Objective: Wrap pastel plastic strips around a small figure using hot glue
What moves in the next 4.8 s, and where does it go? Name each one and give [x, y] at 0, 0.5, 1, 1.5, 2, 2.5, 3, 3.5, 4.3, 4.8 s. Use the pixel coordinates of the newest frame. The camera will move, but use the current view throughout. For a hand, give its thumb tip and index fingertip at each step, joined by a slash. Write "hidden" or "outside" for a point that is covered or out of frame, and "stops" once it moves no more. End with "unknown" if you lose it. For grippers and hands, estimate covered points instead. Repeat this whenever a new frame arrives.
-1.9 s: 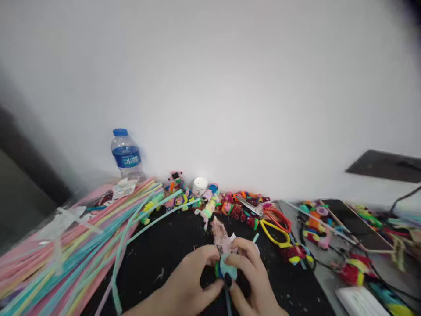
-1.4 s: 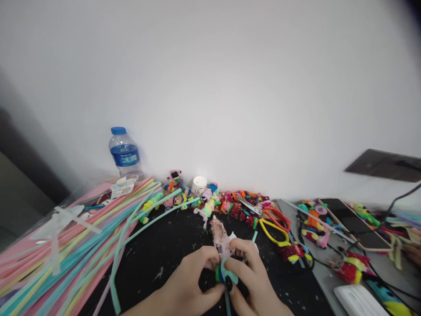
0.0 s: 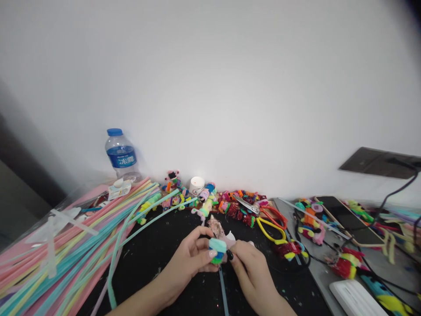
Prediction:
small blue-green figure with mint pipe cleaner: [217, 250] [217, 250] [217, 248] [211, 237] [204, 227] stops
pink hot glue gun: [222, 237] [222, 237] [222, 237] [222, 237] [222, 244] [231, 235] [234, 248] [233, 248] [235, 245] [236, 244]
left hand: [218, 250]/[213, 238] [218, 251]/[216, 243] [217, 250]/[215, 239] [210, 243]/[210, 233] [202, 227]/[201, 217] stops
right hand: [232, 254]/[229, 265] [232, 252]/[227, 261] [232, 254]/[228, 264] [222, 274]/[214, 282] [241, 256]/[232, 233] [240, 248]/[237, 226] [228, 254]/[227, 254] [229, 255]/[228, 259] [231, 251]/[231, 256] [230, 250]/[229, 252]

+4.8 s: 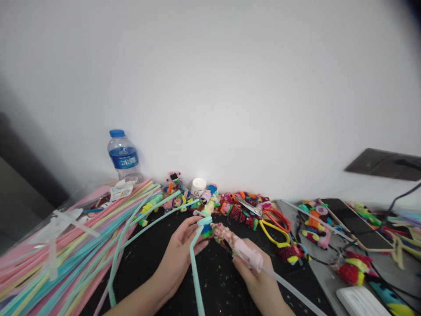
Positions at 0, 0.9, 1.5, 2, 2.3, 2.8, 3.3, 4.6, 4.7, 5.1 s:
small blue-green figure with mint pipe cleaner: [206, 226] [206, 226] [207, 226] [206, 225] [206, 225] [205, 225] [201, 221] [212, 239] [212, 238] [215, 240]
pink hot glue gun: [239, 248] [239, 246] [240, 246] [240, 246] [240, 246] [240, 246] [234, 242] [227, 242] stops
left hand: [204, 229]/[202, 218] [203, 227]/[203, 217] [201, 227]/[202, 216] [200, 227]/[200, 212] [201, 228]/[200, 211] [200, 229]/[200, 212] [198, 223]/[197, 212] [214, 250]/[214, 235] [215, 248]/[214, 234] [216, 247]/[215, 231]
right hand: [232, 253]/[232, 255] [234, 252]/[235, 259] [233, 253]/[234, 257] [235, 253]/[234, 257] [233, 252]/[234, 256] [234, 252]/[234, 256] [237, 251]/[233, 240] [233, 272]/[220, 260] [235, 265]/[226, 257] [238, 254]/[236, 266]

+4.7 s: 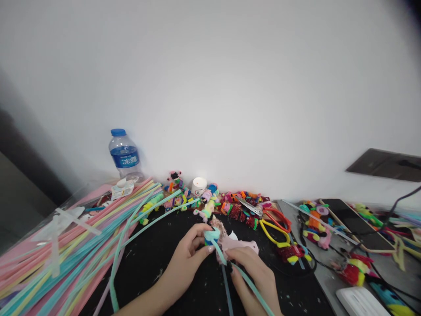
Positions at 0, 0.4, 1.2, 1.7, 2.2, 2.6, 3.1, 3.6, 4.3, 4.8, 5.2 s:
small blue-green figure with mint pipe cleaner: [212, 237] [215, 239] [220, 245] [221, 245] [219, 245] [220, 249] [220, 252] [221, 255] [219, 251] stops
left hand: [214, 247]/[214, 233] [216, 246]/[215, 231] [218, 251]/[220, 233] [218, 250]/[219, 234] [216, 248]/[217, 238] [219, 254]/[218, 239] [224, 261]/[219, 242] [225, 264]/[223, 249] [223, 256]/[220, 246] [222, 258]/[221, 248] [221, 255]/[219, 245]
right hand: [235, 264]/[225, 256] [238, 254]/[235, 266] [239, 249]/[237, 264] [239, 248]/[236, 261] [239, 248]/[237, 261] [238, 249]/[236, 262] [236, 253]/[235, 268] [236, 254]/[233, 266] [229, 258]/[228, 265] [231, 256]/[228, 266] [231, 255]/[227, 263]

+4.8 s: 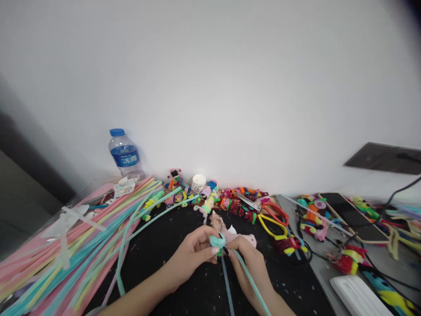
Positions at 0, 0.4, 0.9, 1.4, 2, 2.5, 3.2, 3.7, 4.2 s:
small blue-green figure with mint pipe cleaner: [218, 243] [217, 242] [219, 243] [214, 232] [212, 224] [215, 231] [220, 239] [219, 240] [211, 226]
left hand: [220, 251]/[220, 241] [220, 248]/[218, 238] [220, 250]/[220, 241] [213, 235]/[213, 226] [207, 226]/[209, 215] [214, 236]/[216, 226] [218, 246]/[222, 237] [217, 248]/[222, 239] [209, 229]/[210, 220]
right hand: [230, 248]/[227, 257] [230, 248]/[226, 255] [229, 250]/[227, 259] [228, 252]/[224, 245] [242, 250]/[232, 227] [227, 255]/[224, 242] [232, 249]/[226, 251] [231, 251]/[227, 257] [244, 248]/[234, 229]

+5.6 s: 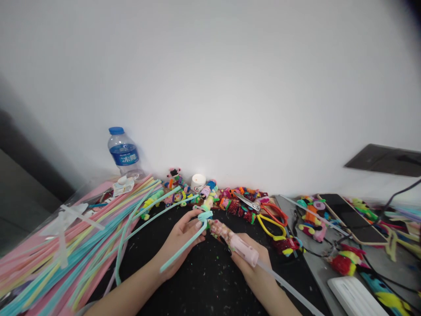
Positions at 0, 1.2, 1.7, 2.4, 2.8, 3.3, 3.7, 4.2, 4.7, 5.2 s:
small blue-green figure with mint pipe cleaner: [205, 219] [205, 219] [205, 220] [205, 219] [204, 218] [202, 217] [202, 217] [214, 239] [216, 239] [217, 243]
pink hot glue gun: [236, 242] [237, 240] [237, 239] [237, 238] [237, 238] [235, 239] [225, 237] stops
left hand: [202, 222]/[203, 212] [201, 221]/[201, 212] [201, 221]/[201, 211] [202, 222]/[201, 209] [200, 222]/[199, 210] [196, 218]/[195, 205] [200, 220]/[199, 211] [210, 239]/[220, 236] [212, 238]/[219, 234] [214, 241]/[219, 232]
right hand: [232, 249]/[230, 248] [234, 245]/[233, 249] [234, 244]/[236, 251] [234, 244]/[237, 251] [235, 243]/[239, 253] [233, 245]/[233, 247] [244, 249]/[232, 225] [221, 264]/[216, 262] [237, 244]/[235, 246] [236, 245]/[233, 253]

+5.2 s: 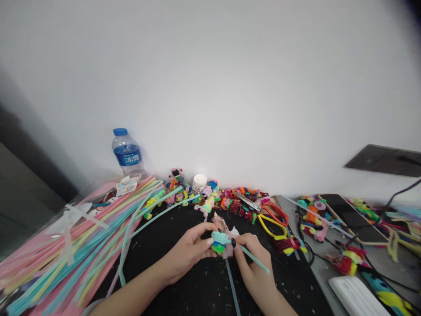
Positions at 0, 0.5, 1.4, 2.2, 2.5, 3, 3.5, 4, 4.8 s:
left hand: [216, 239]/[221, 231] [215, 239]/[218, 229] [217, 240]/[219, 231] [218, 245]/[221, 231] [221, 249]/[221, 235] [220, 249]/[219, 235] [219, 247]/[218, 237] [220, 247]/[219, 235] [222, 252]/[219, 236]
right hand: [237, 244]/[235, 251] [236, 246]/[234, 257] [234, 246]/[229, 253] [234, 246]/[229, 249] [233, 247]/[228, 251] [234, 247]/[229, 255] [235, 247]/[227, 246] [233, 249]/[227, 253] [232, 248]/[228, 255]

